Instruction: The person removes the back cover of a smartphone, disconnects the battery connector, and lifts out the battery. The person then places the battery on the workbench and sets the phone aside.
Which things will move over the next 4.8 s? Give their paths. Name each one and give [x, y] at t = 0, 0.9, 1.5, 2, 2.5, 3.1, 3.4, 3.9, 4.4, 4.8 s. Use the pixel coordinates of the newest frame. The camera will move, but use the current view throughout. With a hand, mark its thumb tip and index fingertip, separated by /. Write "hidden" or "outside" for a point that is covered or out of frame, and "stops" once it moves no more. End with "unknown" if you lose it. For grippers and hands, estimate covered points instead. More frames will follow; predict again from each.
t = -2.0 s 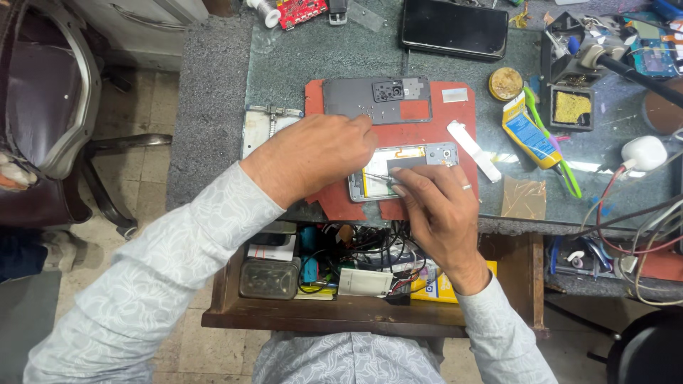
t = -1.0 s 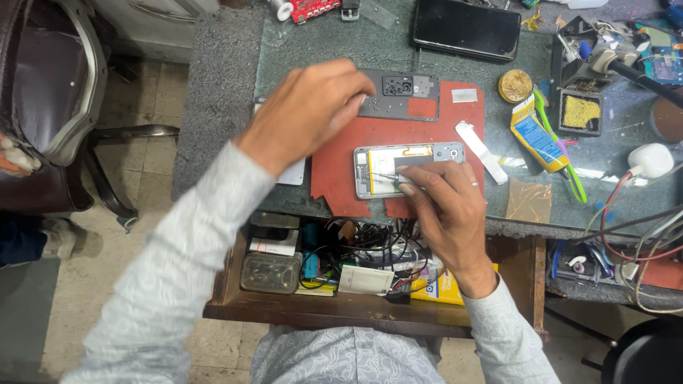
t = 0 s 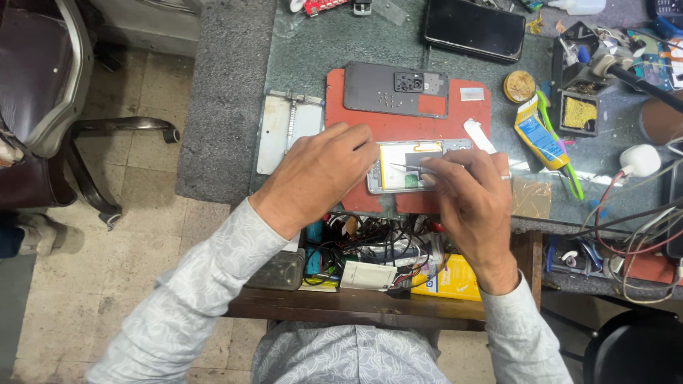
opened gray smartphone: [420, 166] [460, 172] [459, 173] [456, 173] [448, 169] [449, 169] [453, 170] [466, 172] stops
small precision screwdriver: [418, 169] [429, 177] [427, 178] [430, 179] [422, 196] [432, 195] stops
left hand: [361, 166]/[359, 162] [391, 164]/[394, 160] [391, 126]/[384, 117] [397, 101]/[403, 89] [394, 213]/[393, 181] [397, 208]/[393, 192] [395, 211]/[395, 192] [404, 205]/[402, 188] [401, 203]/[396, 198] [409, 208]/[406, 196]
right hand: [441, 179]/[427, 160] [457, 186]/[460, 172] [458, 188]/[457, 174] [459, 191]/[458, 175] [444, 207]/[435, 192] [451, 201]/[451, 189] [456, 198]/[458, 186] stops

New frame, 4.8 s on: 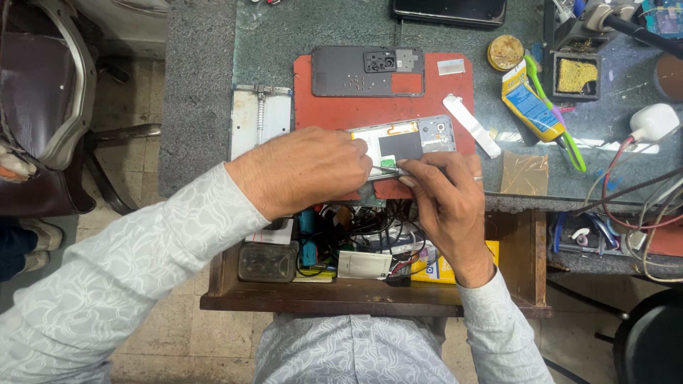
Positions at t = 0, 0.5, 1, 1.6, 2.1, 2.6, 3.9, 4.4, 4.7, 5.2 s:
opened gray smartphone: [398, 148] [395, 147] [396, 142] [407, 140] [395, 142] [357, 153] [359, 136] stops
small precision screwdriver: [396, 171] [393, 171] [486, 150] [492, 111] stops
left hand: [351, 185]/[348, 173] [343, 84]/[338, 76] [347, 118]/[345, 91] [378, 184]/[371, 117] [366, 165]/[361, 147] [349, 171]/[357, 134] [350, 152]/[358, 122] [351, 152]/[357, 123] [348, 146]/[356, 116] [347, 156]/[356, 117]
right hand: [407, 177]/[405, 163] [406, 176]/[405, 160] [482, 143]/[486, 137] [493, 139]/[501, 121] [481, 178]/[531, 132] [475, 163]/[514, 116] outside outside outside [495, 26]/[501, 33]

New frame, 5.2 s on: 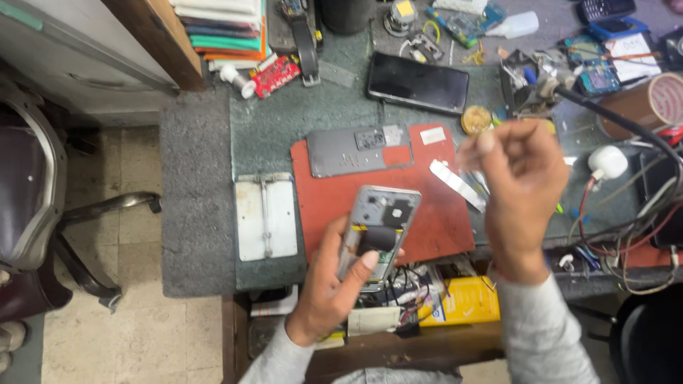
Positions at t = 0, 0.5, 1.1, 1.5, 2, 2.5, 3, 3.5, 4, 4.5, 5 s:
opened gray smartphone: [377, 237] [390, 272] [400, 270] [398, 260] [378, 245] [348, 233] [354, 236] [371, 243] [381, 248] [379, 239] [357, 233]
SIM card tray: hidden hidden hidden hidden hidden hidden hidden hidden [411, 210] [411, 192] [411, 174]
thin SIM ejector pin: hidden [451, 248] [441, 241] [440, 231] hidden hidden hidden [402, 206] hidden hidden hidden
left hand: [371, 256]/[370, 213] [384, 274]/[395, 225] [403, 278]/[398, 226] [401, 270]/[388, 207] [380, 253]/[359, 195] [355, 243]/[329, 186] [360, 245]/[333, 186] [374, 252]/[348, 186] [382, 258]/[366, 188] [384, 250]/[355, 182] [364, 241]/[335, 183]
right hand: [485, 136]/[491, 140] [473, 248]/[478, 242] [467, 247]/[473, 243] [456, 239]/[466, 238] [454, 203]/[466, 207] [468, 30]/[475, 27] [469, 48]/[470, 43] [409, 212]/[416, 186] [417, 227]/[432, 195] [420, 202]/[414, 202] [431, 171]/[433, 175]

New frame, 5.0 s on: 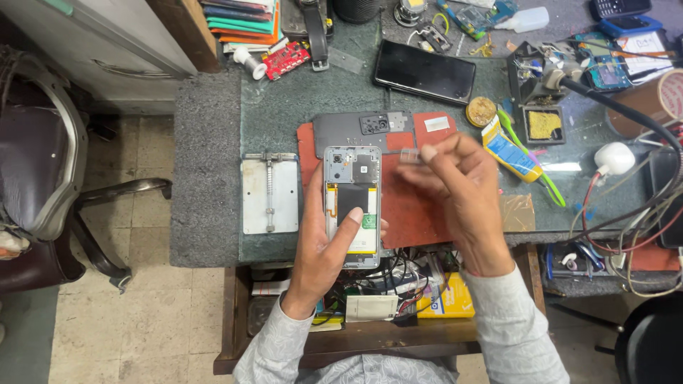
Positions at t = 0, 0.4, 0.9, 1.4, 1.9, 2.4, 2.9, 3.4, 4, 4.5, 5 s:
opened gray smartphone: [352, 206] [341, 205] [370, 190] [386, 188] [392, 183] [391, 187] [394, 191] [411, 207] [423, 218] [449, 228] [458, 246]
SIM card tray: [410, 156] [408, 136] stops
left hand: [358, 213]/[334, 157] [338, 209]/[327, 158] [291, 192]/[334, 160] [408, 176]/[362, 114] [420, 176]/[384, 120] [422, 182]/[390, 127] [424, 189]/[397, 133] [441, 205]/[422, 161] [433, 241]/[446, 177] [450, 257]/[482, 205] [465, 277]/[498, 228]
right hand: [428, 150]/[430, 155] [423, 141]/[424, 123] [427, 209]/[419, 193] [428, 236]/[422, 219] [429, 235]/[423, 221] [425, 237]/[422, 222] [421, 235]/[426, 227] [423, 217]/[437, 196] [444, 219]/[453, 208] [475, 248]/[478, 236] [485, 264]/[479, 242]

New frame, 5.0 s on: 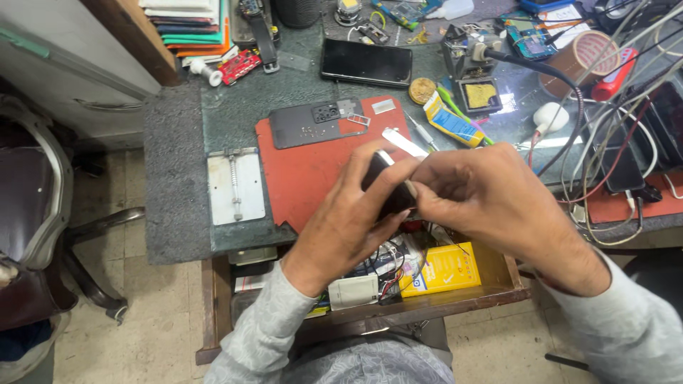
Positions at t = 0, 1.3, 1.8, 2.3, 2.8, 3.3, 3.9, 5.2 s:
opened gray smartphone: [388, 183] [345, 168] [342, 173] [318, 172] [307, 212] [328, 185] [366, 162] [382, 170]
black box-shaped device: hidden hidden hidden [357, 242] outside outside hidden hidden
left hand: [404, 215]/[411, 155] [374, 190]/[348, 154] [368, 203]/[337, 168] [377, 211]/[348, 156] [312, 262]/[269, 188] [361, 198]/[322, 152] [365, 179]/[361, 114] [384, 187]/[399, 140]

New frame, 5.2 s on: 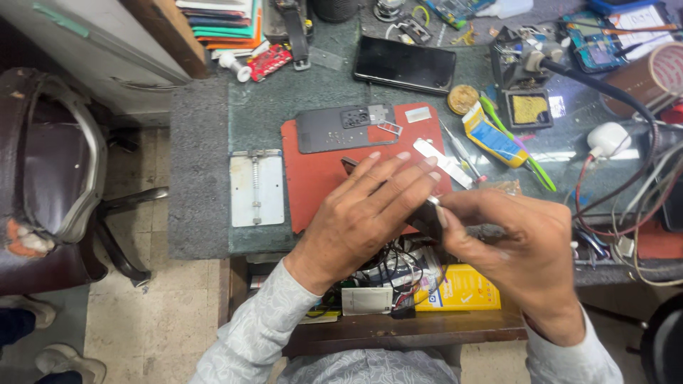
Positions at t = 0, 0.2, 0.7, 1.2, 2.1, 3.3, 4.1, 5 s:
opened gray smartphone: [411, 205] [405, 205] [394, 188] [345, 177] [354, 173] [366, 181] [369, 193] [372, 203]
left hand: [411, 221]/[434, 175] [408, 224]/[421, 168] [347, 183]/[324, 140] [348, 165]/[316, 119] [378, 178]/[344, 113] [394, 209]/[381, 152] [390, 223]/[388, 175] [393, 232]/[378, 171]
right hand: [443, 217]/[445, 196] [450, 221]/[450, 197] [457, 214]/[458, 194] [399, 217]/[400, 208] [393, 219]/[395, 206] [397, 185]/[401, 168] [413, 204]/[408, 192] [423, 217]/[406, 190]

